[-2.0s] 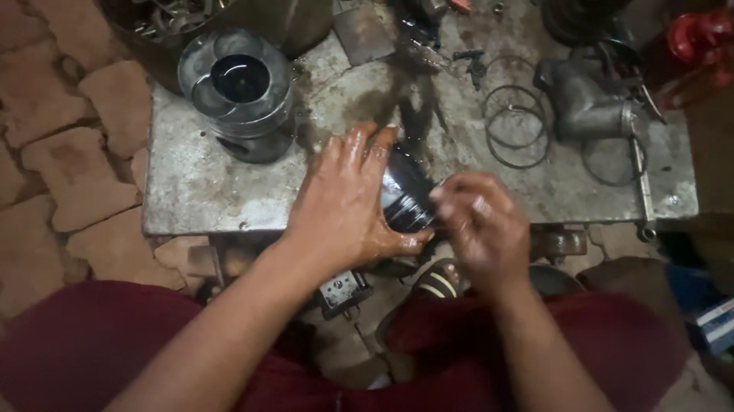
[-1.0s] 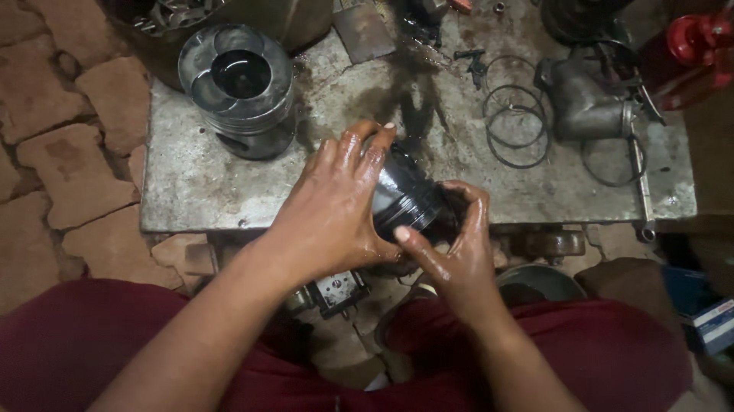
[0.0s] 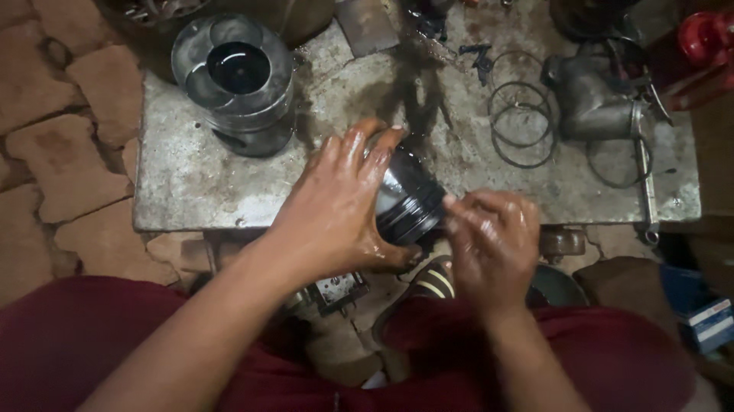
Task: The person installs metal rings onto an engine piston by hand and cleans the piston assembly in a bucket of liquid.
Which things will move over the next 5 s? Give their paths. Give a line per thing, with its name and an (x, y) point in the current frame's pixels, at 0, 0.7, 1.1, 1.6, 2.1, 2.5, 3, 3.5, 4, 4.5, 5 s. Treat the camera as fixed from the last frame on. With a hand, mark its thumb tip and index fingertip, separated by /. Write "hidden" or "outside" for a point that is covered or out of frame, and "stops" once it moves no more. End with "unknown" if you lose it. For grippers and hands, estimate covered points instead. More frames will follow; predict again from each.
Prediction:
oily silver piston with dark grooves: (396, 191) (384, 195) (380, 187) (369, 191) (376, 190) (378, 189) (380, 187) (381, 182) (387, 183) (388, 176) (383, 185)
small dark piece of sandpaper: (443, 220) (436, 214) (433, 199) (417, 208) (419, 210) hidden hidden hidden hidden hidden (432, 203)
left hand: (407, 270)/(389, 128) (398, 266)/(378, 118) (418, 260)/(357, 124) (406, 260)/(364, 120) (407, 268)/(366, 139) (401, 251)/(374, 145) (394, 253)/(377, 147) (396, 246)/(375, 143) (399, 248)/(378, 141) stops
right hand: (445, 224)/(441, 207) (443, 220)/(442, 205) (423, 218)/(420, 204) (417, 215)/(416, 204) (424, 212)/(425, 201) (408, 212)/(405, 206) (408, 211)/(406, 207) (419, 208)/(419, 201) (426, 201)/(423, 196) (430, 205)/(434, 202) (432, 187)/(434, 187)

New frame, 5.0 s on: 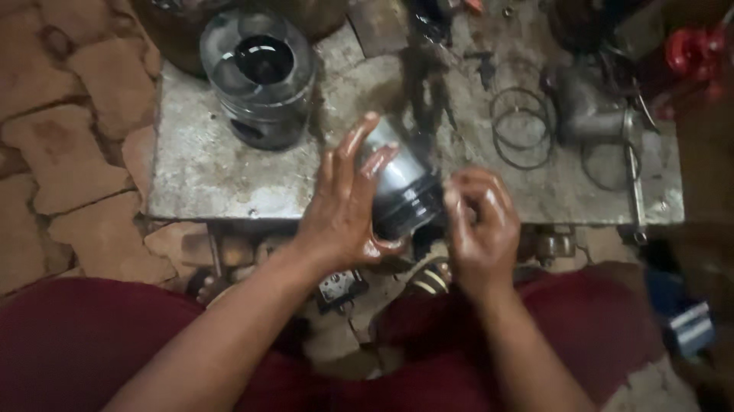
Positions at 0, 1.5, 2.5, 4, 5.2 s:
oily silver piston with dark grooves: (396, 180) (396, 172) (392, 172) (387, 165) (389, 163)
small dark piece of sandpaper: (445, 200) (450, 197) (439, 190) (434, 188) (404, 229)
left hand: (405, 247)/(392, 140) (418, 246)/(364, 114) (414, 252)/(380, 136) (396, 231)/(359, 107) (395, 236)/(361, 113)
right hand: (446, 185)/(447, 184) (457, 194)/(455, 189) (442, 194)/(444, 188) (437, 182)/(438, 180) (390, 228)/(401, 208)

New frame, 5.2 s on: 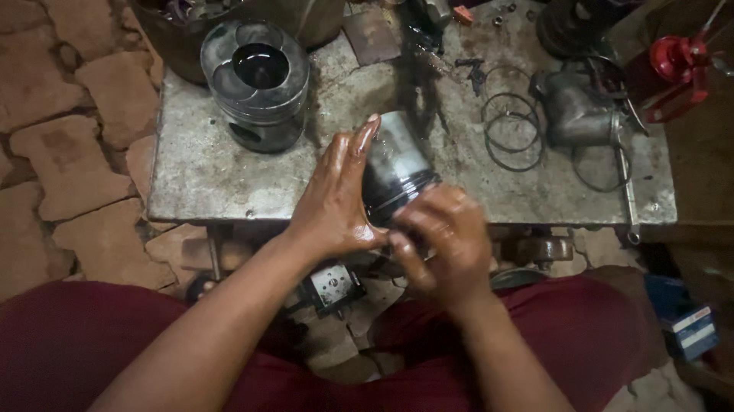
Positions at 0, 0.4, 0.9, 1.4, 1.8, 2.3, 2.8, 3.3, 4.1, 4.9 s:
small dark piece of sandpaper: (411, 235) (440, 203) (419, 216) (439, 204) (465, 201) (485, 200) (488, 196) (445, 197) (418, 223) (433, 212)
right hand: (397, 234)/(409, 214) (441, 211)/(441, 203) (430, 214)/(428, 197) (439, 206)/(433, 191) (479, 192)/(487, 173) (486, 200)/(505, 196) (466, 200)/(491, 176) (449, 205)/(445, 186) (437, 225)/(426, 205) (446, 221)/(424, 197)

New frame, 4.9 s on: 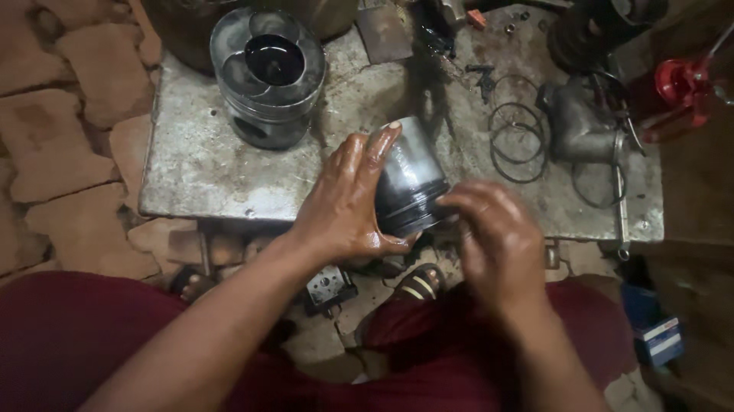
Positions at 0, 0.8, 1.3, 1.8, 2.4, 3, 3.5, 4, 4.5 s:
oily silver piston with dark grooves: (408, 177) (414, 168) (415, 174) (414, 170) (412, 167) (409, 176) (408, 165) (417, 170) (420, 166)
small dark piece of sandpaper: (445, 215) (426, 223) (451, 216) hidden hidden (460, 206) (457, 199) (462, 202) (444, 223)
left hand: (408, 251)/(388, 125) (411, 246)/(397, 117) (409, 246)/(397, 118) (410, 239)/(398, 117) (410, 232)/(397, 115) (413, 240)/(387, 118) (407, 234)/(383, 113) (415, 237)/(400, 113) (413, 235)/(401, 113)
right hand: (458, 225)/(437, 199) (460, 228)/(447, 206) (455, 225)/(444, 205) (454, 220)/(450, 203) (439, 218)/(441, 201) (474, 190)/(466, 176) (472, 180)/(462, 168) (477, 197)/(473, 181) (453, 225)/(455, 210)

